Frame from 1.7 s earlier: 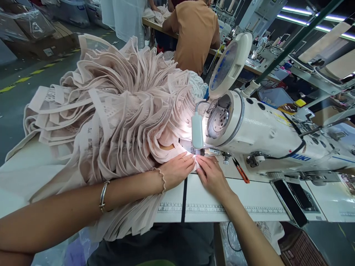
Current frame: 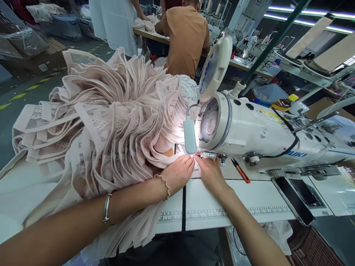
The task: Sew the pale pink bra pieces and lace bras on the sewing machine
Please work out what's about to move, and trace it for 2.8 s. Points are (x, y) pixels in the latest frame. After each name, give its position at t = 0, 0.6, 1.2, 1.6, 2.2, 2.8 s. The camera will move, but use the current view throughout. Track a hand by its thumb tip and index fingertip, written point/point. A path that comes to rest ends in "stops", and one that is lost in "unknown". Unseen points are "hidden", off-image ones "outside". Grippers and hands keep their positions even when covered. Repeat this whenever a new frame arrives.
pale pink bra piece: (171, 159) (170, 156) (174, 149) stops
left hand: (190, 167)/(195, 161) (187, 163)/(187, 164) (186, 160)/(184, 163) (186, 165)/(191, 165) (187, 165)/(188, 167) (181, 165)/(187, 165)
right hand: (203, 164)/(192, 157) (205, 164)/(193, 157) (204, 166)/(191, 159) (197, 167)/(193, 167) (199, 164)/(197, 168) (203, 169)/(191, 169)

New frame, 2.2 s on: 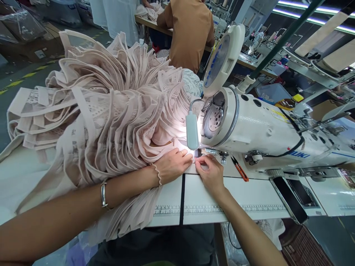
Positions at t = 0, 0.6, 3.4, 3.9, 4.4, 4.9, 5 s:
pale pink bra piece: (175, 148) (175, 145) (174, 137) hidden hidden hidden hidden
left hand: (187, 161)/(187, 163) (180, 160)/(187, 161) (180, 146)/(180, 148) (183, 163)/(181, 169) (180, 161)/(180, 165) (178, 160)/(183, 156) (177, 159)/(183, 154)
right hand: (199, 160)/(196, 164) (203, 165)/(191, 165) (205, 161)/(193, 151) stops

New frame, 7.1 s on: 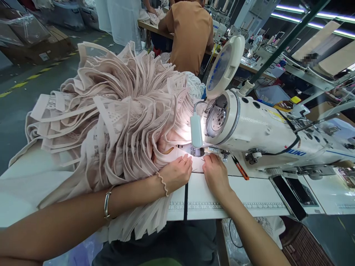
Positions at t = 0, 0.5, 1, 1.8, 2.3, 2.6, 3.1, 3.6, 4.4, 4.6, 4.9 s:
left hand: (188, 168)/(192, 161) (188, 167)/(192, 160) (187, 167)/(192, 160) (185, 161)/(191, 155) (189, 172)/(197, 165) (191, 170)/(197, 163) (192, 164)/(191, 166) (194, 165)/(198, 160) (194, 161)/(197, 158) stops
right hand: (210, 161)/(205, 163) (206, 159)/(205, 164) (206, 160)/(206, 158) (200, 159)/(199, 160) (202, 163)/(199, 163) (199, 166)/(197, 162) (202, 162)/(195, 156) (206, 160)/(195, 152) stops

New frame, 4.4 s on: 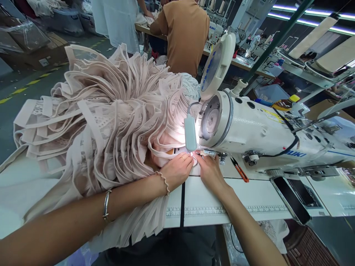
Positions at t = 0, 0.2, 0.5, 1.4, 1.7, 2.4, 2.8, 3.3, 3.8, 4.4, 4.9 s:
pale pink bra piece: (171, 157) (171, 156) (171, 155) (172, 148) (174, 148) (175, 150) (174, 152) (174, 150) (174, 147) stops
left hand: (191, 164)/(194, 161) (191, 163)/(192, 161) (191, 162)/(192, 161) (185, 158)/(184, 160) (187, 159)/(186, 159) (187, 163)/(187, 166) (188, 163)/(186, 167) (189, 160)/(185, 164) (184, 163)/(185, 163) (183, 163)/(187, 163) (184, 159)/(185, 159)
right hand: (205, 164)/(192, 153) (204, 162)/(192, 152) (204, 162)/(192, 152) (203, 164)/(191, 156) (200, 163)/(192, 157) (196, 161)/(192, 165) (198, 160)/(195, 165) (201, 165)/(192, 163) (203, 165)/(191, 166) (202, 165)/(191, 166) (203, 166)/(191, 160)

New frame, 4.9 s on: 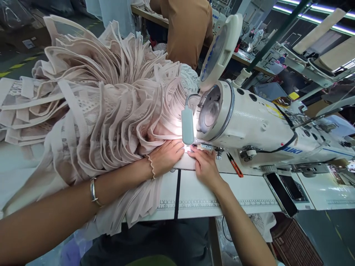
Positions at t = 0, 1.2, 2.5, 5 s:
bundle of pale pink lace bras: (97, 106) (97, 106) (97, 106) (89, 125)
pale pink bra piece: (171, 139) (171, 132) (171, 132) hidden
left hand: (180, 153)/(182, 153) (184, 146)/(182, 146) (181, 148)/(184, 143) (122, 78)/(130, 76)
right hand: (199, 160)/(188, 154) (201, 155)/(190, 151) (201, 159)/(189, 146) (177, 163)/(179, 156)

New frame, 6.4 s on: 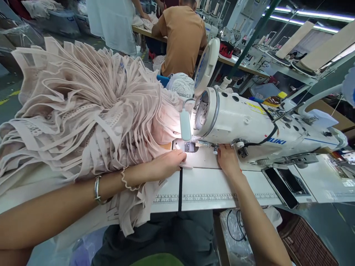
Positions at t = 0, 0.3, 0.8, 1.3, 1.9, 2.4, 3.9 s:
left hand: (177, 164)/(181, 165) (167, 163)/(183, 159) (173, 157)/(177, 160) (165, 167)/(178, 160) (186, 165)/(190, 165) (180, 158)/(182, 162) (182, 163)/(187, 162)
right hand: (219, 149)/(215, 147) (222, 152)/(219, 148) (217, 154)/(216, 155) (202, 155)/(199, 154) (200, 156)/(198, 159) (209, 155)/(205, 154) (192, 159)/(193, 158)

